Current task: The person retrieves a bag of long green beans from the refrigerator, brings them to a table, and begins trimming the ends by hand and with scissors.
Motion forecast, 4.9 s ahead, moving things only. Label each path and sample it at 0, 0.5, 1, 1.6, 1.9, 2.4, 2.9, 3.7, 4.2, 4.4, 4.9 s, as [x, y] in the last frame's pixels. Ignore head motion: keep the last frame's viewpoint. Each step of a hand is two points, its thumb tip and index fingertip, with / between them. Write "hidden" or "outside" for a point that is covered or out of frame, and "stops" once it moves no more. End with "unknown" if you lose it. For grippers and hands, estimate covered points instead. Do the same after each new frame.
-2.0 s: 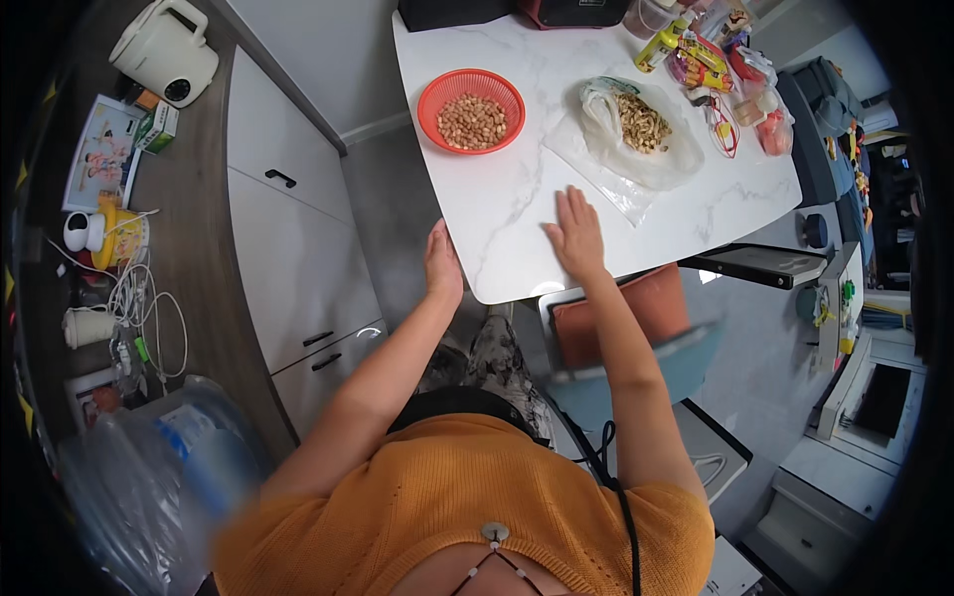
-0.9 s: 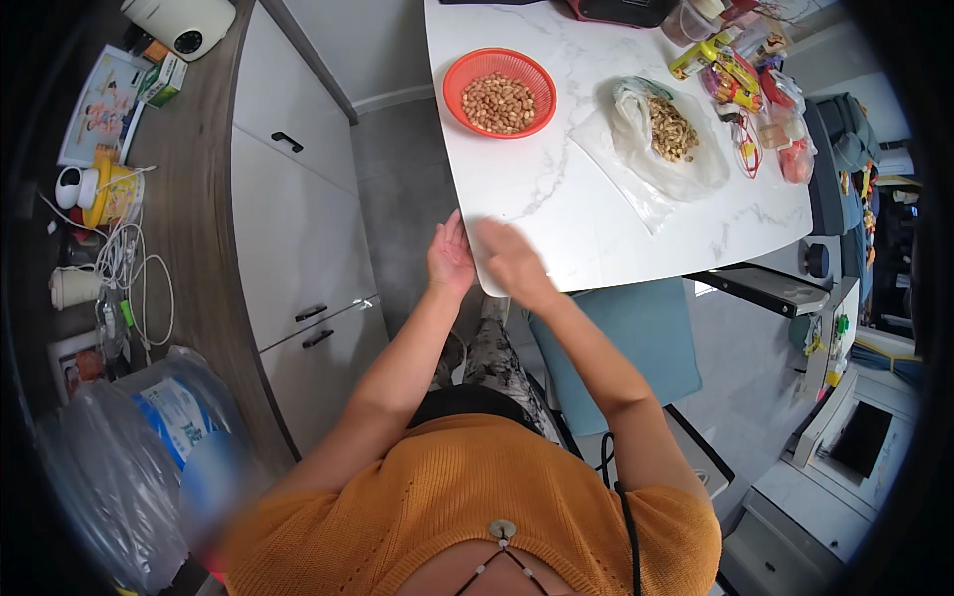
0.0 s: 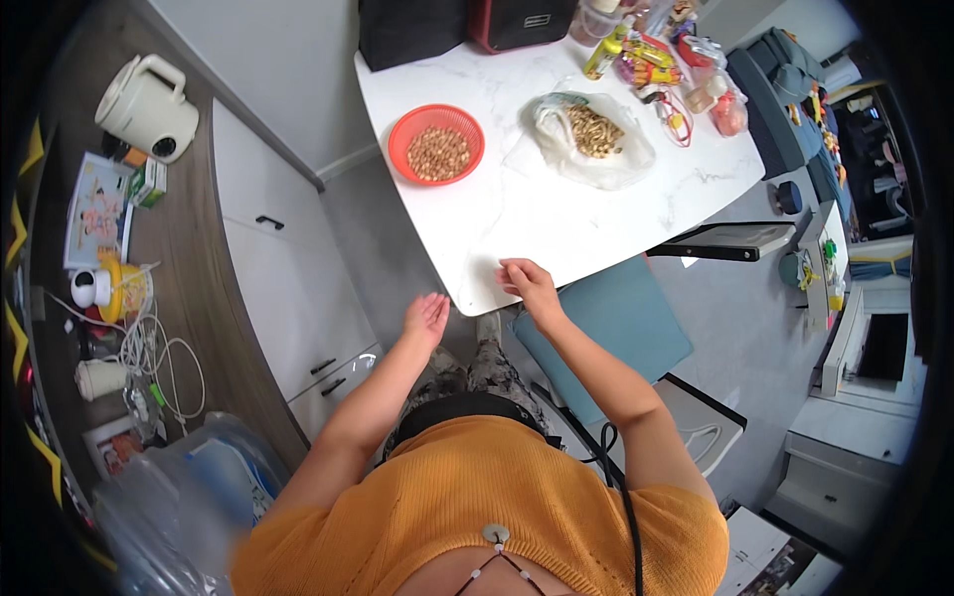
red basket of peanuts: [437, 145] [437, 145] [437, 145] [433, 145] [426, 104] [421, 84] [422, 86] [422, 86] hidden hidden hidden
left hand: [420, 294]/[434, 293] [513, 215]/[525, 226] [533, 148]/[535, 156] [416, 197]/[417, 201] [395, 149]/[399, 153] [373, 161]/[379, 162] [430, 196]/[438, 199] [565, 363]/[569, 366] [647, 542]/[642, 541] [636, 560]/[631, 560] outside
right hand: [512, 263]/[501, 262] [589, 230]/[582, 224] [586, 190]/[580, 186] [463, 184]/[460, 193] [460, 142]/[455, 147] [449, 119]/[445, 129] [484, 240]/[476, 235] [562, 430]/[563, 425] [598, 554]/[600, 548] [588, 588]/[591, 582] outside

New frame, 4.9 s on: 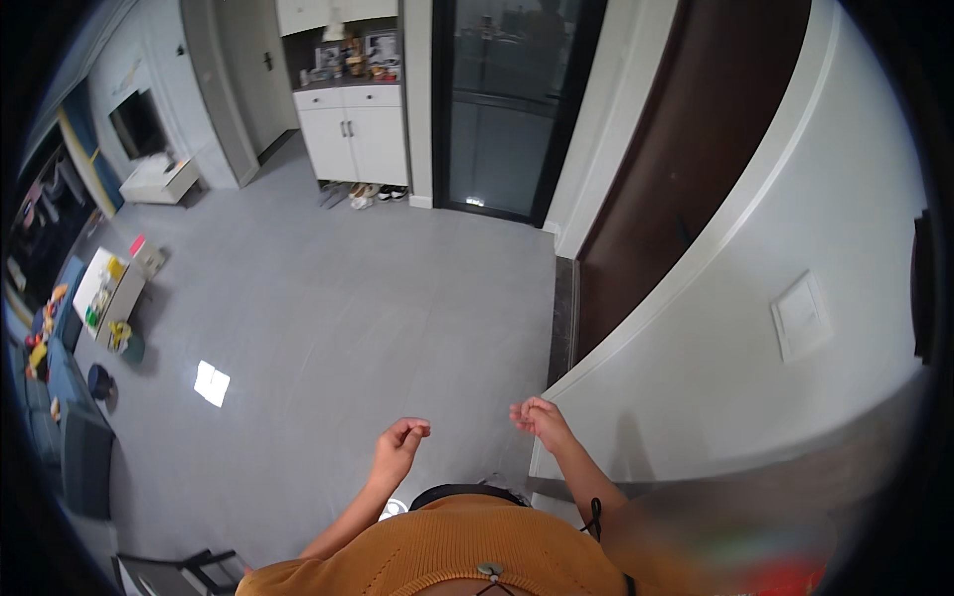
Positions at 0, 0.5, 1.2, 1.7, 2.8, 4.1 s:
black-framed glass door: [504, 97] [504, 97] [504, 97] [504, 97] [519, 60] [491, 54]
left hand: [417, 428]/[425, 427] [476, 264]/[481, 268] [517, 125]/[519, 125] [559, 92]/[561, 90] [552, 93]/[554, 92] [541, 75]/[543, 72]
right hand: [525, 411]/[525, 413] [546, 236]/[541, 233] [583, 125]/[582, 117] [619, 80]/[622, 70] [565, 118]/[560, 127] [551, 95]/[552, 105]

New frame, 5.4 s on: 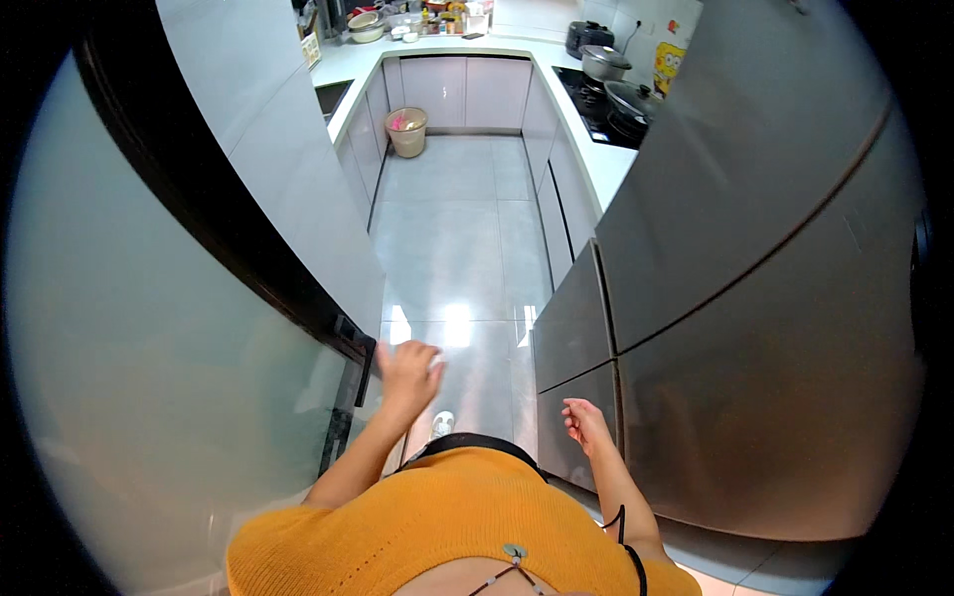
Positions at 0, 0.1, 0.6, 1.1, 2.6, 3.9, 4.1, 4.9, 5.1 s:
right steel refrigerator door: [775, 164] [775, 164] [775, 164] [743, 181] [753, 527] [748, 547] stops
left steel refrigerator door: [656, 194] [656, 194] [656, 194] [656, 194] [656, 194] [721, 204] [725, 197] [685, 178] [623, 106]
left hand: [442, 366]/[436, 354] [474, 342]/[471, 334] [547, 306]/[547, 305] [577, 312]/[579, 315] [589, 339]/[591, 344] [604, 332]/[612, 337] [605, 331]/[615, 336] [548, 290]/[552, 298] [534, 229]/[544, 233]
right hand: [573, 402]/[566, 401] [571, 392]/[565, 390] [613, 389]/[608, 385] [614, 401]/[616, 398] [494, 480]/[489, 472] [555, 451]/[558, 446] [558, 453]/[562, 448] [583, 412]/[586, 407] [612, 405]/[614, 398]

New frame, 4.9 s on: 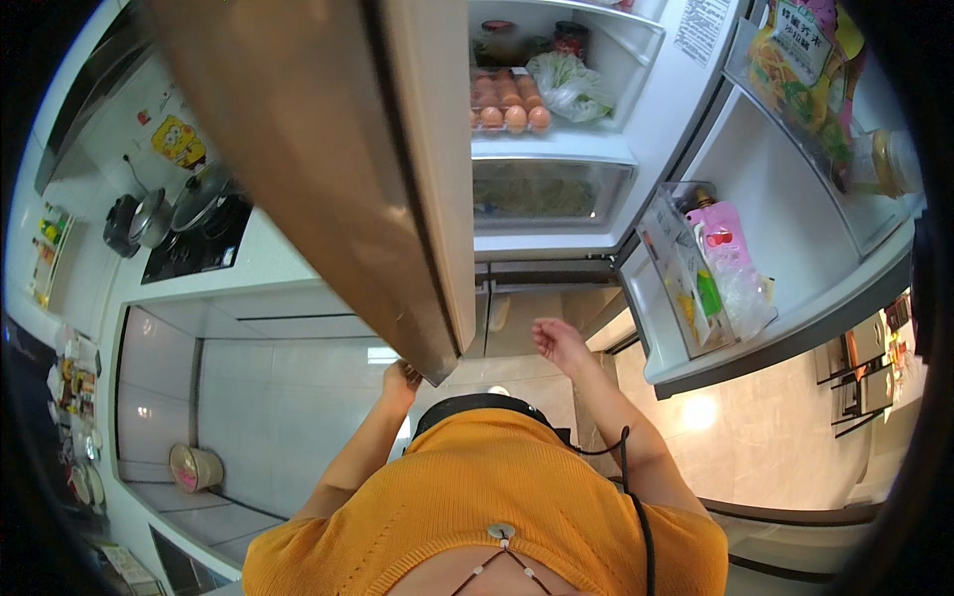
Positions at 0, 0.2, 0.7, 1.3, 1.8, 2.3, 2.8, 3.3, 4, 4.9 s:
left steel refrigerator door: [328, 171] [223, 231] [176, 258] [164, 242] stops
clear crisper drawer: [514, 194] [514, 194] [514, 194] [514, 194] [514, 194] [473, 188] [469, 229] [465, 274] [480, 290] [479, 294]
left hand: [401, 355]/[409, 350] [336, 368]/[338, 355] [274, 407]/[275, 398] [346, 417]/[352, 416] [411, 220]/[418, 222] [408, 195]/[421, 199] [415, 235]/[419, 234] [420, 271]/[423, 266] [418, 305]/[423, 297] [491, 226]/[488, 211]
right hand: [545, 324]/[538, 321] [541, 295]/[533, 292] [519, 251]/[511, 249] [524, 199]/[522, 195] [516, 182]/[516, 184] [519, 200]/[519, 194] [525, 238]/[524, 233] [532, 277]/[530, 267] [528, 316]/[520, 308] [547, 193]/[548, 188]

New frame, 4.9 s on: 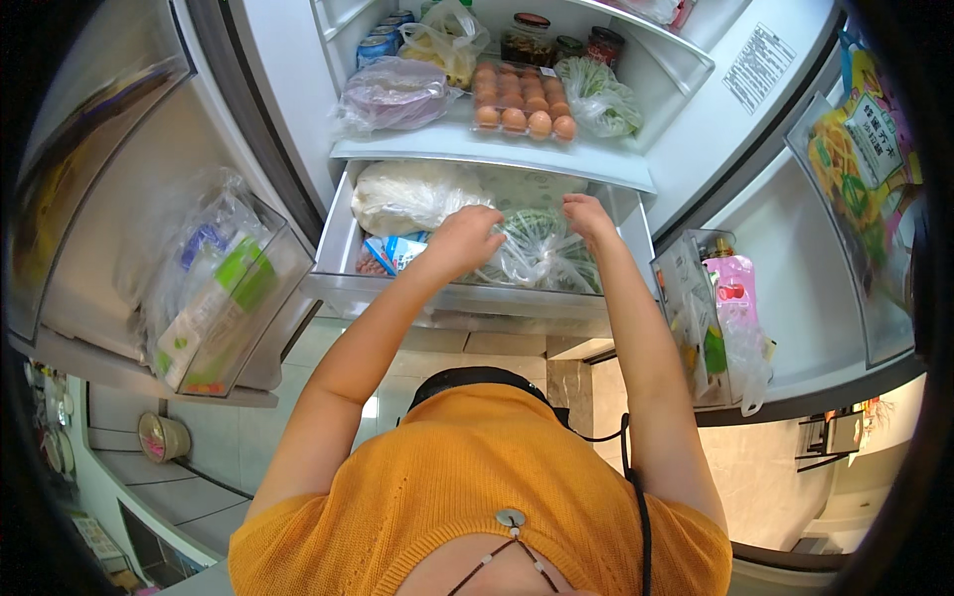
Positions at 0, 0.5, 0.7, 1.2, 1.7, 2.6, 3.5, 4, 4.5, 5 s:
white plastic bag of vegetables: [529, 191] [533, 197] [533, 198] [526, 196] [533, 201] [533, 207] [542, 206] [552, 189] [507, 334] [443, 485]
left hand: [499, 236]/[497, 219] [501, 242]/[500, 223] [491, 250]/[499, 229] [475, 260]/[497, 237] [487, 183]/[492, 186] [461, 168]/[472, 170] [469, 184]/[468, 196] [444, 123]/[444, 143] [336, 95]/[332, 132] [364, 372]/[362, 376]
right hand: [559, 206]/[560, 199] [575, 182]/[582, 183] [578, 168]/[586, 163] [567, 175]/[578, 162] [580, 178]/[590, 176] [599, 173]/[603, 179] [630, 179]/[615, 184] [675, 152]/[656, 164] [792, 177]/[759, 173] [658, 359]/[643, 364]

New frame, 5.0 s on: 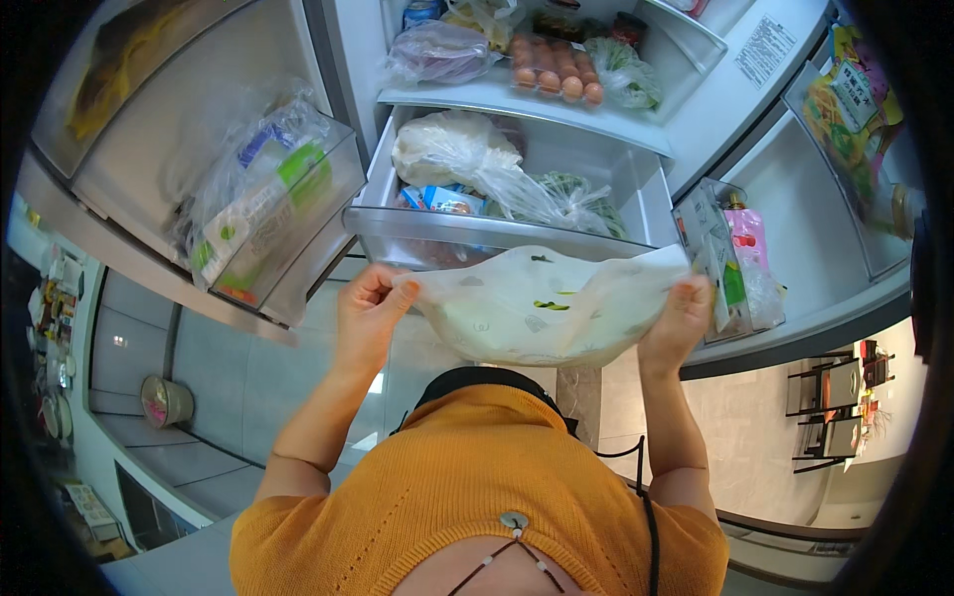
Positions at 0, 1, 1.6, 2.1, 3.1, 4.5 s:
right steel refrigerator door: [790, 209] [790, 209] [790, 209] [790, 209] [783, 217] [791, 242]
left steel refrigerator door: [194, 142] [194, 142] [194, 142] [194, 142] [194, 142] [329, 123]
clear crisper drawer: [507, 246] [519, 214] [521, 147] [528, 158] stops
white plastic bag of vegetables: [540, 308] [533, 244] [530, 187] [531, 239] [573, 395] [602, 392]
left hand: [413, 280]/[409, 287] [448, 214]/[445, 223] [457, 141]/[454, 147] [464, 211]/[460, 218] [334, 346]/[333, 342] [376, 351]/[370, 344]
right hand: [685, 279]/[671, 288] [620, 224]/[614, 239] [608, 171]/[604, 188] [611, 218]/[606, 236] [644, 365]/[644, 367] [675, 372]/[703, 372]

